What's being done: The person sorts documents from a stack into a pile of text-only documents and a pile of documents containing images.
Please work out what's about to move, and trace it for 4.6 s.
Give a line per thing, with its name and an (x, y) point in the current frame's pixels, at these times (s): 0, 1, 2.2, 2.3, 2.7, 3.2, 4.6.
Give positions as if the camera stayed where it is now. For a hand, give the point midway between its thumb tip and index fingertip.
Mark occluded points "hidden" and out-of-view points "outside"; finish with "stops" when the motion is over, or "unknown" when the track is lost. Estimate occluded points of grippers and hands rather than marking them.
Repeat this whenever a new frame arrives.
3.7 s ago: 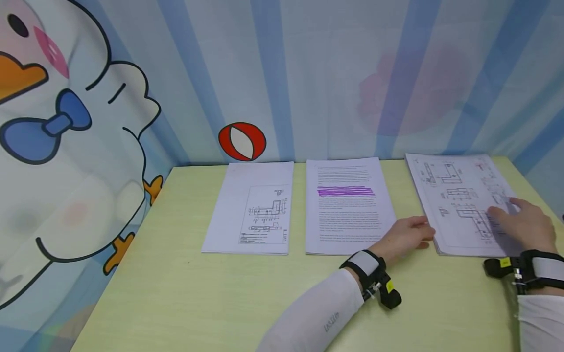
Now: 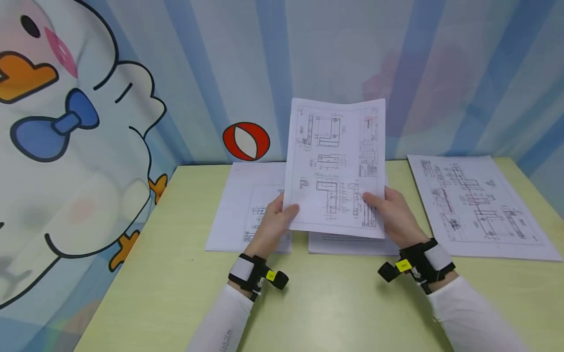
sheet with black technical drawings: (337, 168) (261, 188) (256, 204) stops
left hand: (297, 195) (228, 204) (221, 218) (221, 217) (225, 207) (250, 194) (380, 205)
right hand: (356, 186) (290, 204) (286, 218) (286, 217) (289, 210) (335, 185) (455, 182)

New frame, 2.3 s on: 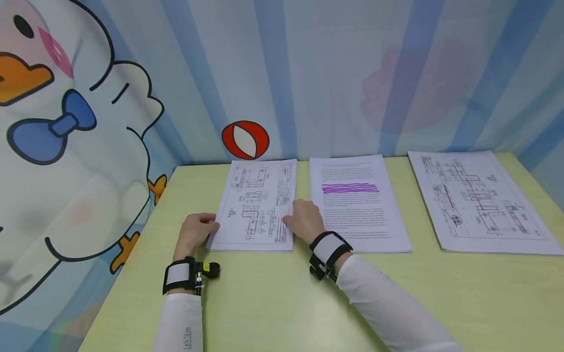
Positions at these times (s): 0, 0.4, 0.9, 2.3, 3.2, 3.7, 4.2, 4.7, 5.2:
technical drawing sheet with red lines: (475, 199) (475, 199) (475, 199) (475, 199) (475, 199) (474, 198) (474, 198) (471, 196) (457, 196)
left hand: (222, 217) (225, 206) (250, 193) (381, 201) (421, 218) (424, 215) (425, 215) (427, 216) (415, 213)
right hand: (287, 215) (290, 209) (335, 182) (455, 177) (490, 198) (492, 198) (495, 198) (485, 199) (476, 196)

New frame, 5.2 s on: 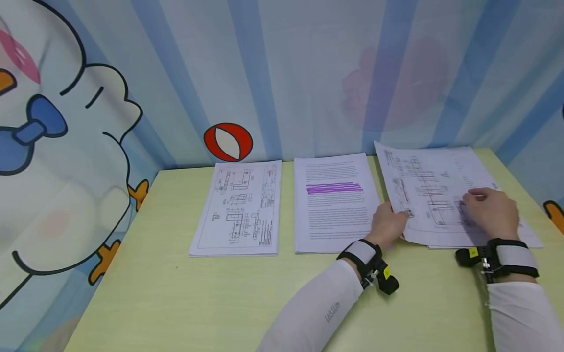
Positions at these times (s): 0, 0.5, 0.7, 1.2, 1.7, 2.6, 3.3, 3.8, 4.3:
technical drawing sheet with red lines: (434, 195) (402, 183) (388, 180) (358, 169) (318, 166) (258, 182) (243, 200) (242, 205) (241, 206)
left hand: (398, 211) (370, 201) (357, 198) (324, 194) (284, 193) (227, 200) (209, 212) (207, 214) (203, 201)
right hand: (455, 193) (419, 189) (402, 186) (380, 179) (342, 182) (292, 198) (274, 208) stops

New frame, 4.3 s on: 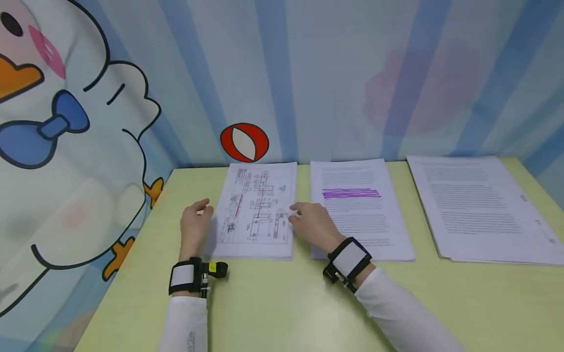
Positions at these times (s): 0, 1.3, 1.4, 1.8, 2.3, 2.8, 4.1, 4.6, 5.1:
plain printed text sheet: (478, 206) (478, 206) (478, 206) (478, 206) (476, 206) (466, 205) (399, 173) (365, 191) (357, 203)
left hand: (216, 201) (382, 211) (394, 215) (417, 220) (425, 219) (426, 218) (356, 198) (331, 212) (318, 217)
right hand: (290, 209) (466, 188) (473, 191) (484, 201) (485, 200) (474, 197) (417, 188) (390, 202) (385, 209)

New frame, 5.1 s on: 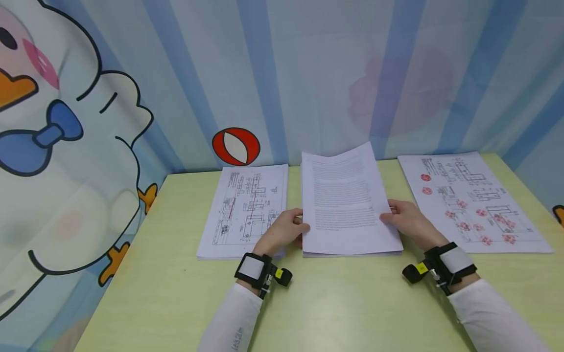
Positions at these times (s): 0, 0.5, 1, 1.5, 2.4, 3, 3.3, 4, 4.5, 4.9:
technical drawing sheet with red stamps: (464, 199) (464, 199) (464, 199) (464, 199) (464, 199) (464, 199) (466, 199) (463, 198) (452, 198) (449, 194)
left hand: (309, 216) (305, 215) (304, 216) (304, 211) (384, 208) (416, 219) (421, 220) (414, 217) (415, 219) (405, 216)
right hand: (373, 206) (377, 205) (379, 208) (385, 203) (418, 185) (464, 188) (481, 200) (475, 206) (469, 200) (460, 197)

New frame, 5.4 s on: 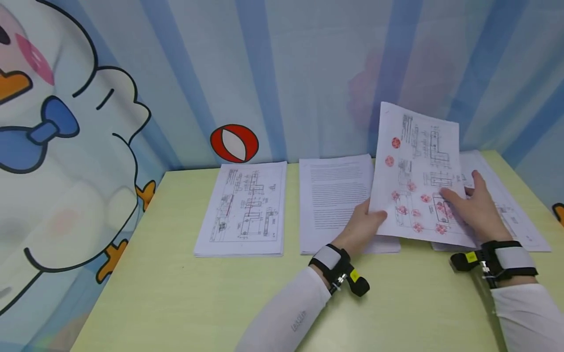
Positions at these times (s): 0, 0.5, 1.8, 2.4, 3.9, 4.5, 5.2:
technical drawing sheet with red stamps: (419, 175) (385, 161) (268, 180) (243, 202) (246, 207) stops
left hand: (381, 203) (343, 196) (234, 205) (211, 218) (231, 195) (292, 196) (365, 200)

